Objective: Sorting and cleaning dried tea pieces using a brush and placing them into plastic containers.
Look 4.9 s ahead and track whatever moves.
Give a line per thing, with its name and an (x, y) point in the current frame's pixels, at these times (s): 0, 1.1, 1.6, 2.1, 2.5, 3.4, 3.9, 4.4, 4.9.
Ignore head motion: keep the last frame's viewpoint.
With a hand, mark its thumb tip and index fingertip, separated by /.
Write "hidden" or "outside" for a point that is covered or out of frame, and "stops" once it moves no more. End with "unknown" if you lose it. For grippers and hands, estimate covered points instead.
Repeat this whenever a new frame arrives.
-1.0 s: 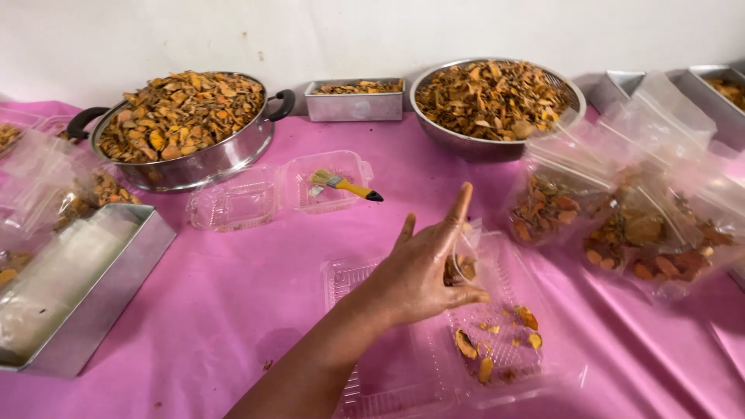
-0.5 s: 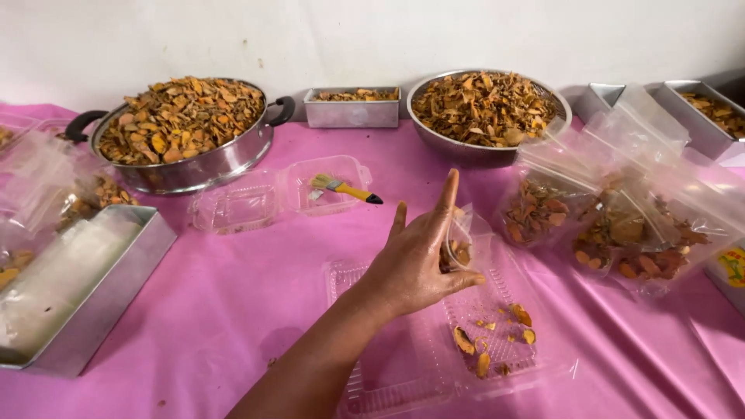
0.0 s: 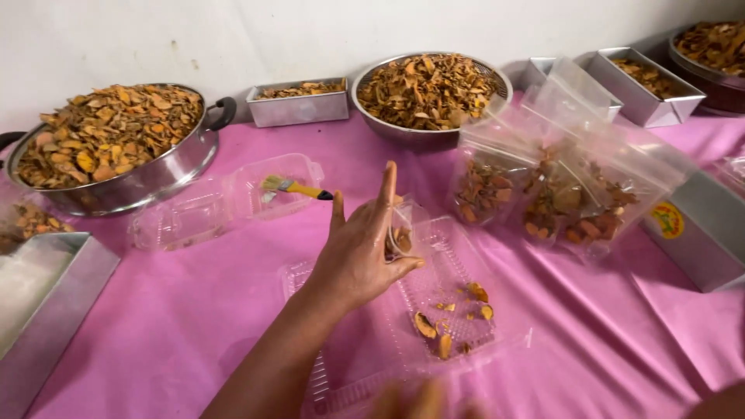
small clear zip bag of tea pieces: (400, 235) (405, 240) (407, 249) (414, 240) (401, 229) (401, 220) (407, 227) (410, 237) (414, 239)
round orange dried tea piece: (487, 312) hidden hidden (442, 221) hidden hidden hidden hidden hidden
left hand: (421, 272)/(388, 169) (415, 272)/(406, 178) (419, 277)/(407, 180) (444, 277)/(399, 169) (423, 255)/(363, 145) (429, 256)/(364, 149) (436, 267)/(380, 152) (442, 279)/(393, 160) (447, 279)/(389, 160)
right hand: (429, 367)/(428, 369) (497, 307)/(486, 315) (481, 305)/(481, 307) (446, 228)/(437, 211) (485, 254)/(478, 249) (517, 309)/(484, 320) (508, 311)/(489, 327) (484, 230)/(481, 217) (453, 253)/(442, 235)

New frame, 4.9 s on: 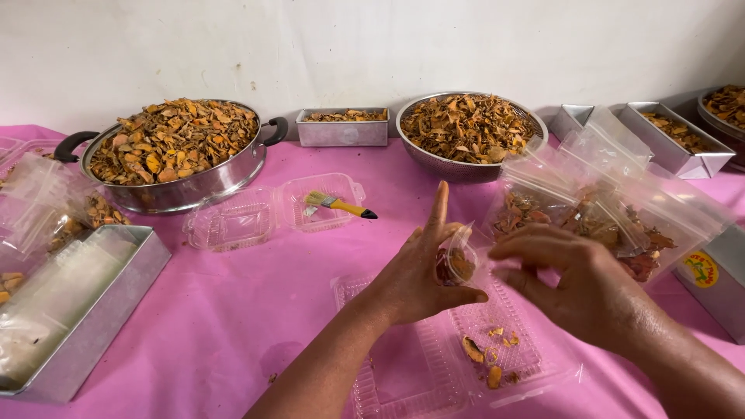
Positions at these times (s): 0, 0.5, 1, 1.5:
left hand: (490, 299)/(438, 183) (483, 287)/(425, 173) (483, 288)/(425, 176) (483, 294)/(430, 180)
right hand: (495, 275)/(485, 258) (513, 314)/(491, 294) (500, 340)/(513, 353) (514, 291)/(510, 294)

